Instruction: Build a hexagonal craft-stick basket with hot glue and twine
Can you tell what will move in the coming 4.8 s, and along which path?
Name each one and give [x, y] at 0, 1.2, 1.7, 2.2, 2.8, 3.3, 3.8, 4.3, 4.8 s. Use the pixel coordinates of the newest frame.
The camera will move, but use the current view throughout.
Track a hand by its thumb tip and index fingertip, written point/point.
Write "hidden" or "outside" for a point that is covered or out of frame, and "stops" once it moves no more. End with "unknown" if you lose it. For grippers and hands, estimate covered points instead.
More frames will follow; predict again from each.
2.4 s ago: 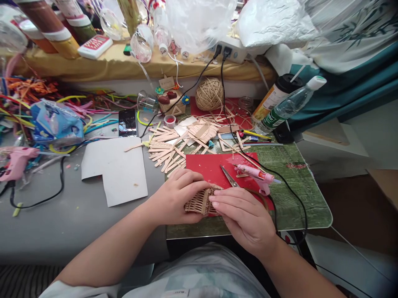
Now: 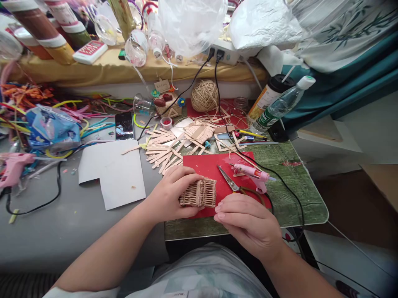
hexagonal craft-stick basket: [198, 194] [199, 194] [199, 195] [200, 195] [192, 179] [198, 187] [197, 182] [196, 183] [196, 192]
left hand: [198, 204]/[203, 179] [197, 203]/[204, 179] [200, 207]/[206, 182] [200, 205]/[205, 182] [196, 188]/[192, 166] [195, 194]/[197, 171] [198, 189]/[193, 168] [192, 188]/[188, 165] [189, 209]/[188, 172]
right hand: [223, 219]/[217, 220] [227, 202]/[222, 197] [207, 219]/[203, 201] [210, 215]/[199, 207] [218, 233]/[218, 230] [201, 196]/[212, 172] [208, 197]/[216, 179] [211, 199]/[222, 171] [214, 214]/[229, 180]

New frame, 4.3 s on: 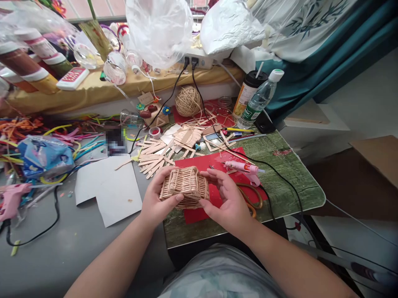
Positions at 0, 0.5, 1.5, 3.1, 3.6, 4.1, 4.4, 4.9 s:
hexagonal craft-stick basket: [185, 187] [184, 196] [191, 203] [194, 200] [194, 206] [183, 186] [182, 185] [185, 188]
length of twine: hidden hidden [199, 204] [204, 199] [213, 205] [204, 179] [201, 174] [203, 179]
left hand: [182, 193]/[176, 171] [178, 214]/[174, 178] [190, 223]/[188, 220] unknown
right hand: [201, 201]/[208, 172] [205, 215]/[212, 180] [215, 211]/[205, 196] [221, 195]/[214, 186] [225, 201]/[223, 201] [205, 180]/[204, 180] [201, 177]/[202, 177] [202, 180]/[206, 182]

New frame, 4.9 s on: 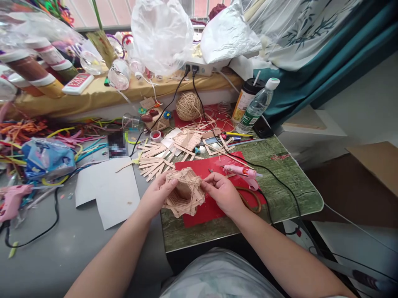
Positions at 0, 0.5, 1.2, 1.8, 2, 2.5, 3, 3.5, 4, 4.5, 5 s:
hexagonal craft-stick basket: [184, 191] [182, 191] [178, 190] [184, 205] [184, 201] [190, 205] [187, 198] [186, 195] [187, 196] stops
yellow-handled scissors: [245, 197] [245, 197] [245, 197] [245, 197] [245, 197] [234, 193] [238, 198] [242, 227] [240, 225] [238, 223] [236, 222]
length of twine: [201, 182] [202, 185] [204, 185] [208, 187] [207, 189] [213, 192] [209, 186] [207, 182] [207, 183] [207, 184] [208, 186]
left hand: [177, 180]/[181, 173] [175, 181]/[175, 171] [168, 186]/[171, 167] [178, 222]/[179, 184] [178, 216]/[179, 181] [187, 223]/[188, 200] [184, 221]/[188, 214] [181, 214]/[186, 212] [183, 212]/[189, 210] [184, 215]/[189, 213] [185, 211]/[190, 214]
right hand: [201, 183]/[205, 185] [201, 189]/[201, 184] [212, 190]/[209, 188] [217, 183]/[214, 182] [214, 187]/[211, 183] [248, 211]/[243, 199] [246, 216]/[240, 201] [259, 265]/[232, 234] unknown

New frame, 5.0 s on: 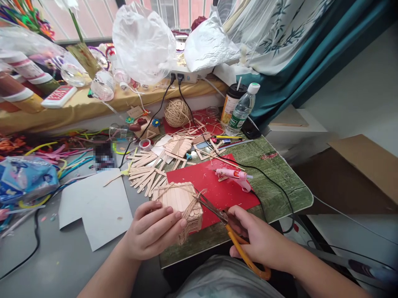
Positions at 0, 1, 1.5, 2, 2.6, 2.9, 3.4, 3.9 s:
hexagonal craft-stick basket: [180, 209] [180, 208] [180, 207] [153, 192] [171, 193] [171, 192] [163, 212] [167, 210]
yellow-handled scissors: [230, 228] [230, 225] [225, 215] [226, 209] [236, 219] [240, 227] [208, 196] [210, 180]
length of twine: [200, 194] [200, 193] [207, 186] [200, 214] [202, 210] [197, 204] stops
left hand: [177, 222]/[182, 226] [177, 222]/[183, 224] [175, 224]/[180, 226] [148, 203]/[132, 177] [163, 185]/[162, 175] [163, 184]/[163, 174] [144, 205]/[161, 182] [159, 195]/[170, 186]
right hand: [229, 255]/[230, 226] [225, 238]/[238, 231] [222, 224]/[233, 224] [226, 220]/[233, 217] [237, 247]/[235, 231] [270, 246]/[235, 249] [212, 209]/[217, 200] [212, 187]/[214, 179]

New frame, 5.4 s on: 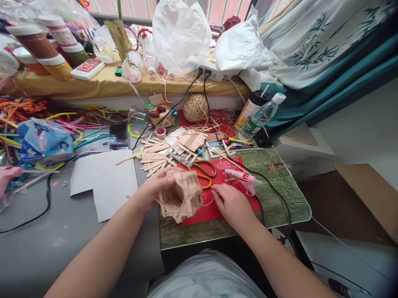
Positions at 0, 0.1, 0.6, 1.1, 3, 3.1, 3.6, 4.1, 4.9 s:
hexagonal craft-stick basket: [180, 194] [176, 186] [174, 189] [181, 199] [178, 174] [178, 175] [179, 174] [185, 171] [200, 191]
length of twine: [208, 203] [204, 197] [212, 201] [218, 218] hidden hidden hidden hidden [215, 226]
left hand: [174, 179]/[182, 173] [167, 170]/[177, 166] [166, 170]/[178, 171] [177, 184]/[185, 175] [172, 167]/[171, 161] [171, 167]/[170, 160] [171, 170]/[167, 159] [179, 177]/[176, 160] [190, 193]/[188, 180]
right hand: [213, 191]/[209, 188] [215, 199]/[211, 196] [222, 213]/[221, 218] [235, 232]/[229, 230] unknown

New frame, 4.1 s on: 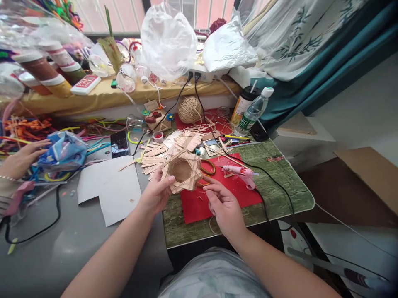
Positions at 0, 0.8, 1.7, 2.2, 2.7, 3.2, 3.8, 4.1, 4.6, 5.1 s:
hexagonal craft-stick basket: [183, 171] [199, 189] [190, 195] [186, 196] [185, 197] [186, 196] [187, 196] [186, 196] [183, 193] [178, 186]
length of twine: hidden [215, 220] [197, 191] [192, 192] [192, 193] [193, 192] stops
left hand: [177, 177]/[174, 161] [189, 191]/[188, 179] [182, 191]/[184, 175] [189, 188]/[180, 183] [189, 191]/[180, 184] [190, 190]/[181, 184] [190, 191]/[183, 182] [190, 190]/[189, 178] [184, 182]/[184, 174] [176, 172]/[175, 168]

